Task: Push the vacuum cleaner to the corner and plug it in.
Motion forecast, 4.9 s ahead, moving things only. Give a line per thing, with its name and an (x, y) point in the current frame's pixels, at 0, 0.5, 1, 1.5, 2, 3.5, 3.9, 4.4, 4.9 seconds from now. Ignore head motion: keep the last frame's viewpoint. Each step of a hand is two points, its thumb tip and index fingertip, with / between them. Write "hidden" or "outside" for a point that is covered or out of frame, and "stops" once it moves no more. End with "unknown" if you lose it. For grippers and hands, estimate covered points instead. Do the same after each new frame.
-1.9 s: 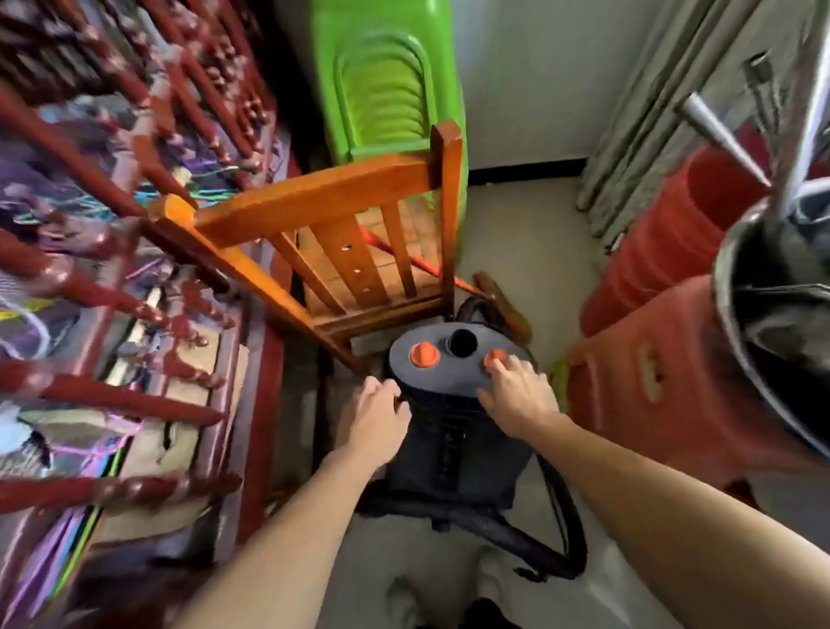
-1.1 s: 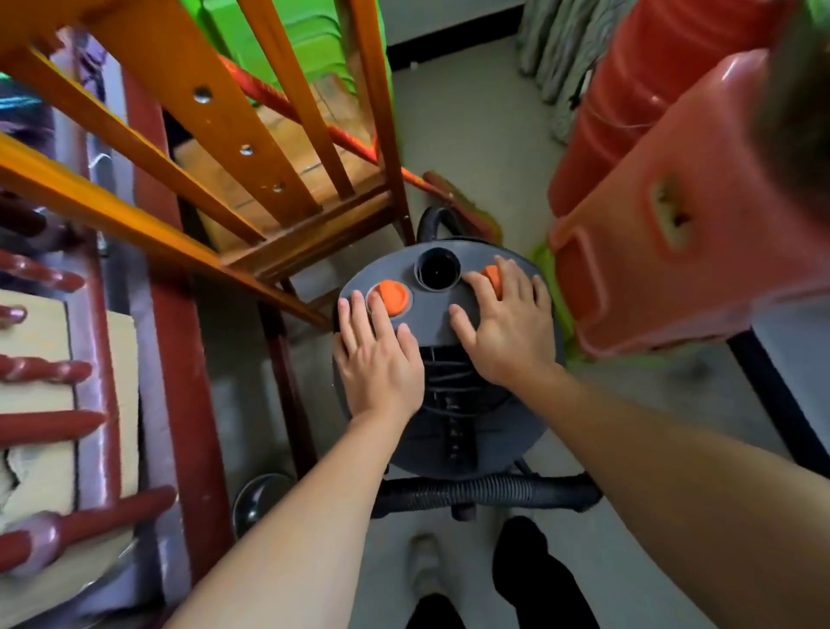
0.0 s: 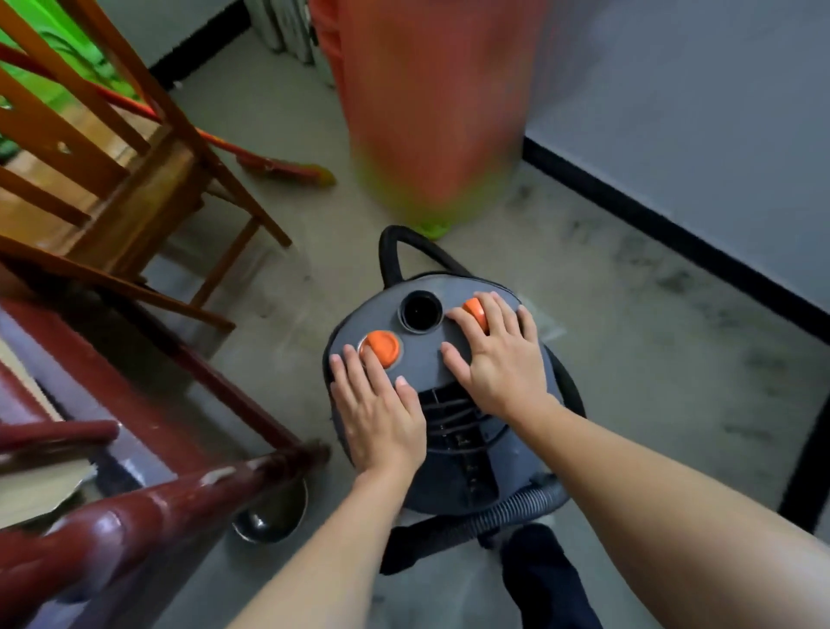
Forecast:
grey canister vacuum cleaner: (444, 396) (452, 524) outside outside outside outside stops
black power cord with plug: (456, 425) (456, 425) (456, 425) (456, 425) (456, 425) outside outside outside outside
left hand: (398, 376)/(362, 350) (414, 530)/(395, 467) outside outside outside unknown
right hand: (446, 344)/(456, 315) (485, 520)/(509, 483) outside outside outside outside outside outside unknown

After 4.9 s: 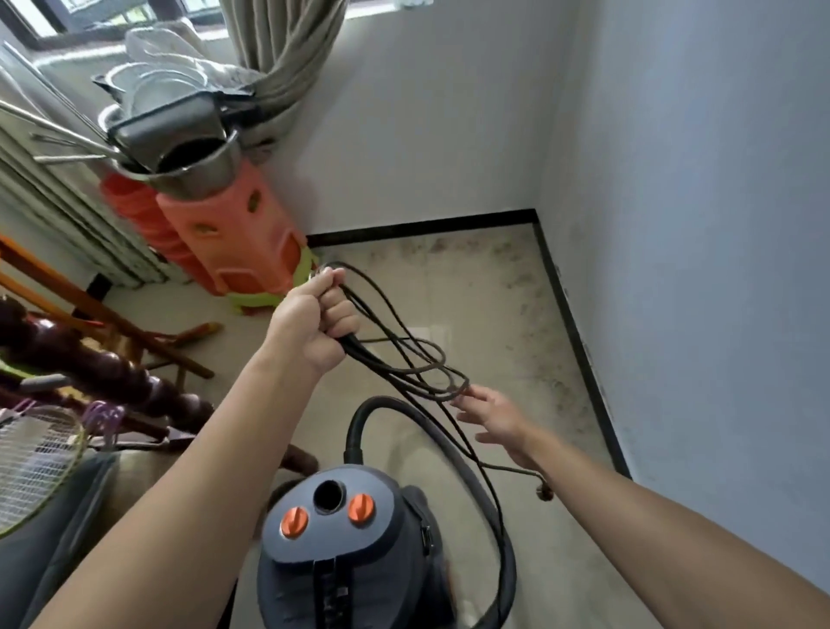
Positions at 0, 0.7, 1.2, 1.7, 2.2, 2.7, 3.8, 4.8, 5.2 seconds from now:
black power cord with plug: (396, 350) (377, 309) (385, 309) (382, 319) (405, 316) (389, 324) (443, 229) (489, 255) (495, 256)
left hand: (335, 273)/(343, 279) (325, 213)/(323, 215) (338, 253)/(336, 233) (307, 316)/(314, 302) (356, 312)/(359, 306) (361, 318)/(364, 326) (419, 189)/(409, 182) (492, 210)/(481, 208) (497, 220)/(489, 222)
right hand: (452, 394)/(444, 393) (381, 346)/(385, 336) (475, 289)/(492, 290) (506, 227)/(525, 231) (464, 210)/(471, 220) (439, 263)/(441, 262) (505, 198)/(506, 193) (558, 228)/(558, 236) (562, 234)/(561, 237)

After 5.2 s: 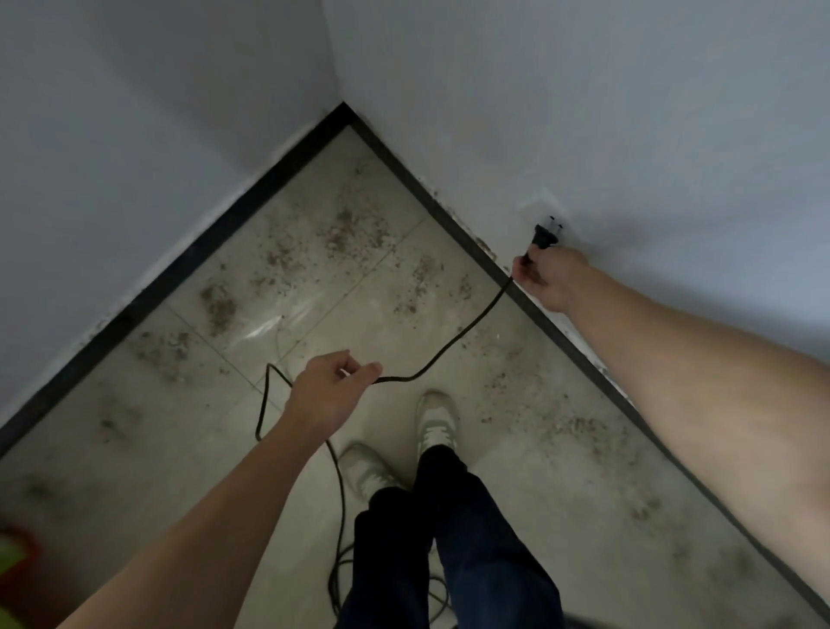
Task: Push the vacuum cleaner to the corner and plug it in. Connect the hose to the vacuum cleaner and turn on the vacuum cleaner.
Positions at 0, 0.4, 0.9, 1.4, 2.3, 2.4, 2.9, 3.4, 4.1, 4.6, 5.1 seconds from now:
black power cord with plug: (405, 379) (402, 377) (395, 381) (373, 441) outside outside outside outside stops
left hand: (378, 361)/(362, 385) (374, 349)/(363, 375) (357, 366)/(349, 387) (322, 517)/(313, 494) outside outside outside outside outside outside outside
right hand: (523, 251)/(521, 254) (530, 237)/(528, 242) (541, 232)/(537, 236) (392, 421)/(408, 424) outside outside outside outside outside outside outside

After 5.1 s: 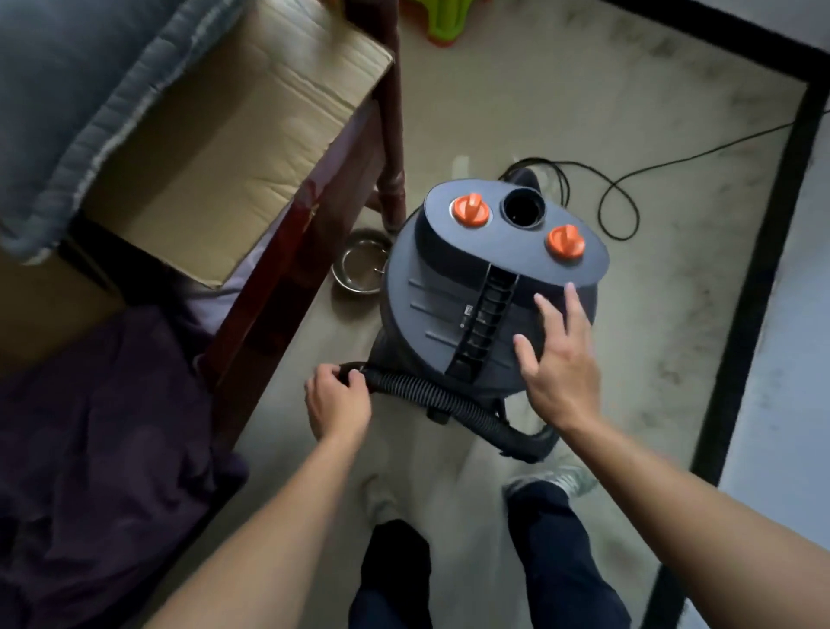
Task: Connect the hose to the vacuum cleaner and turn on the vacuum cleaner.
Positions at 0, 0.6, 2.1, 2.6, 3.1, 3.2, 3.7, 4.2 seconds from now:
black ribbed vacuum hose with orange-trimmed handle: (434, 399) (450, 421) (702, 524) (673, 529) (571, 474) (577, 483) (599, 528) (599, 520)
left hand: (348, 370)/(338, 371) (399, 377)/(394, 379) (633, 470)/(611, 436) (499, 309)/(468, 325) (578, 237)/(548, 238) (577, 241)/(552, 246) (555, 238)/(555, 243) (495, 189)/(467, 189)
right hand: (519, 339)/(540, 300) (516, 440)/(518, 404) (726, 329)/(721, 350) (655, 383)/(667, 387) (577, 346)/(590, 362) (582, 357)/(595, 373) (588, 404)/(603, 416) (588, 393)/(604, 408)

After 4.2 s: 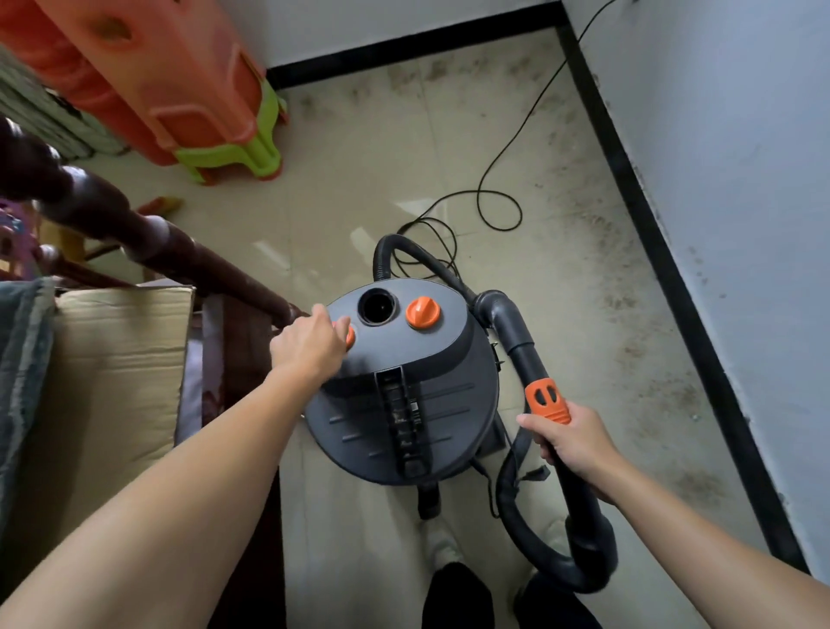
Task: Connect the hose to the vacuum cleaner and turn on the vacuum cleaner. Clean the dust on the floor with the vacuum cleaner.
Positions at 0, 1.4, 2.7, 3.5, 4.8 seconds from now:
black ribbed vacuum hose with orange-trimmed handle: (587, 532) (768, 428) outside outside outside
left hand: (340, 314)/(321, 327) (498, 374)/(483, 374) outside outside outside
right hand: (517, 420)/(536, 425) (719, 262)/(745, 273) outside outside outside

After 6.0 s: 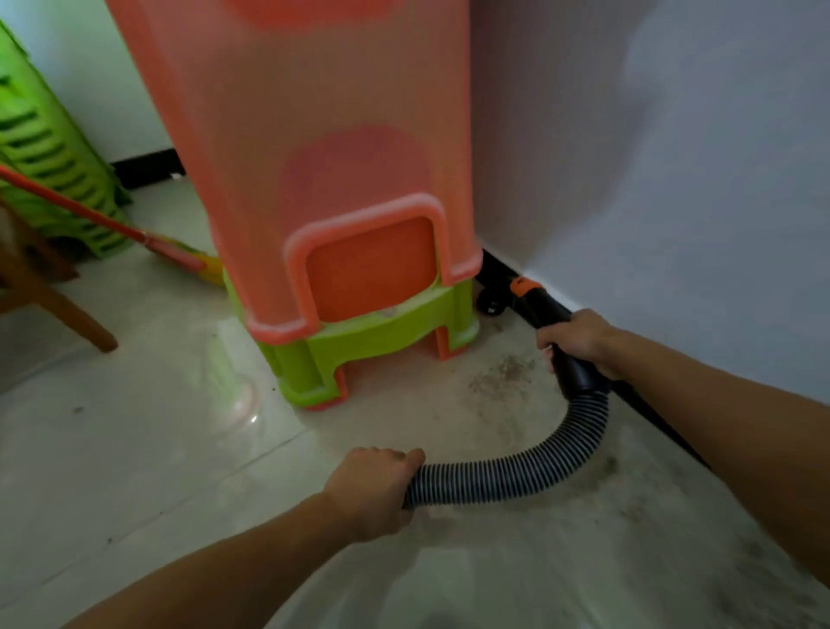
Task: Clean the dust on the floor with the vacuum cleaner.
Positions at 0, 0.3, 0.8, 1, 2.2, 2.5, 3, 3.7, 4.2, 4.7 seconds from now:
black ribbed vacuum hose with orange-trimmed handle: (545, 463) (563, 480) (551, 487) (600, 517) (685, 602) outside outside (635, 605) (626, 608) outside
left hand: (416, 496)/(417, 467) (402, 542)/(408, 501) (368, 528)/(375, 498) (392, 542)/(399, 505) (414, 557)/(425, 522) (412, 609)/(427, 565) (386, 595)/(404, 552) (371, 557)/(388, 526) (362, 553)/(379, 523) (334, 554)/(356, 526)
right hand: (539, 349)/(549, 343) (565, 356)/(576, 355) (560, 370)/(564, 372) (602, 392)/(611, 394) (708, 454)/(717, 457) (729, 504)/(731, 502) (696, 503)/(693, 494) (656, 458)/(654, 444) (642, 464)/(644, 458) (605, 494)/(625, 483)

